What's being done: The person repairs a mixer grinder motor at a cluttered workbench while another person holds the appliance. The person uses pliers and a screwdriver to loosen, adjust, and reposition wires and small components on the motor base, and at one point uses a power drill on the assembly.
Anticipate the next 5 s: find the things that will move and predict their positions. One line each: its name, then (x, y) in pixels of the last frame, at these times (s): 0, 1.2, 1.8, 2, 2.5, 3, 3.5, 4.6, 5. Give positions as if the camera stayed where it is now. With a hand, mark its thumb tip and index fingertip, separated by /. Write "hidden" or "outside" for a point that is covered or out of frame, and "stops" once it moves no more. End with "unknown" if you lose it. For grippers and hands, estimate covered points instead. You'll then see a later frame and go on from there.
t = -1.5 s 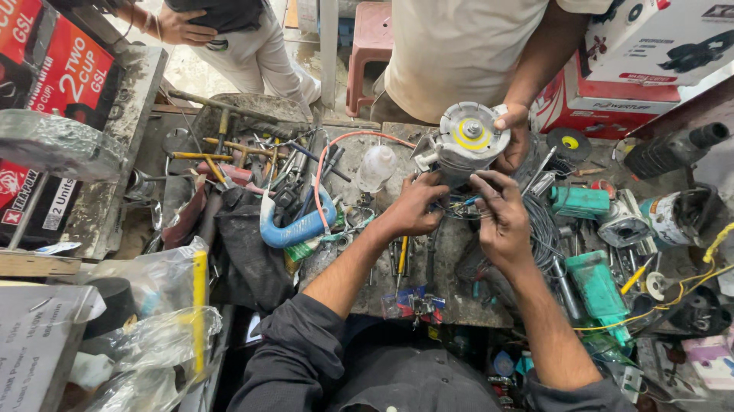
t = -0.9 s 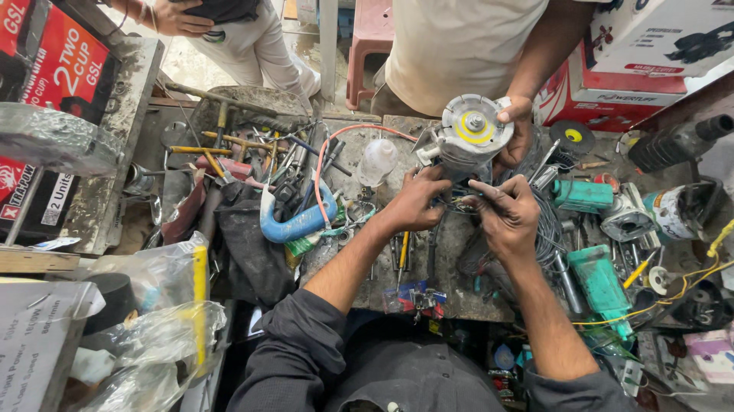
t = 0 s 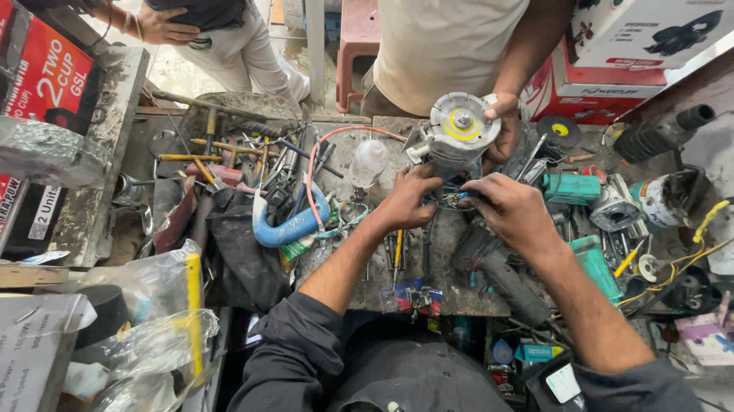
right hand: (472, 200)/(467, 184) (467, 205)/(463, 197) (465, 207)/(471, 205) (469, 207)/(476, 206) (470, 209)/(466, 200) (466, 209)/(470, 204) (475, 197)/(468, 188) (454, 210)/(463, 197) (453, 196)/(457, 188)

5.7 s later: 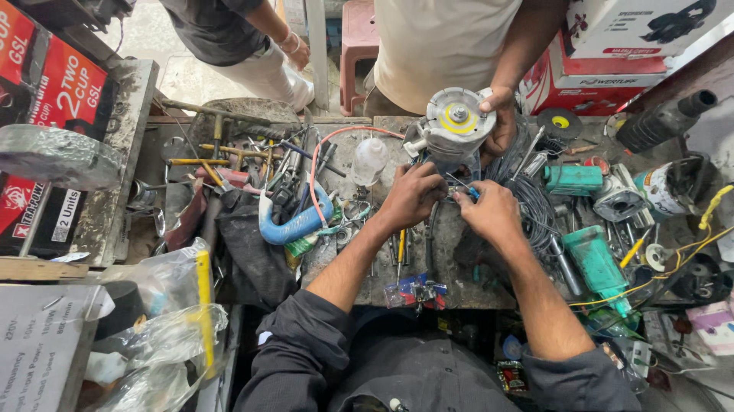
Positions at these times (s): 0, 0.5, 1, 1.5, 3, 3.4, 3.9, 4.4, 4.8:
small blue-handled screwdriver: (469, 190) (483, 198) (483, 199) (482, 200) (483, 203) (482, 200) (483, 201) hidden hidden
right hand: (456, 196)/(466, 191) (464, 200)/(472, 190) (464, 200)/(470, 192) (463, 200)/(470, 192) (463, 201)/(470, 193) (465, 199)/(472, 191) (465, 201)/(472, 193) (446, 238)/(447, 233) (431, 236)/(433, 225)

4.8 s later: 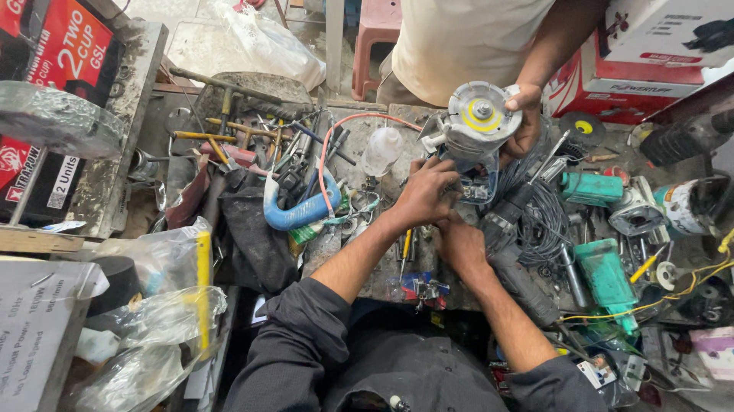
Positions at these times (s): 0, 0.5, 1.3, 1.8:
right hand: (435, 232)/(438, 221) (437, 240)/(434, 228) (438, 222)/(451, 214) (450, 209)/(453, 200)

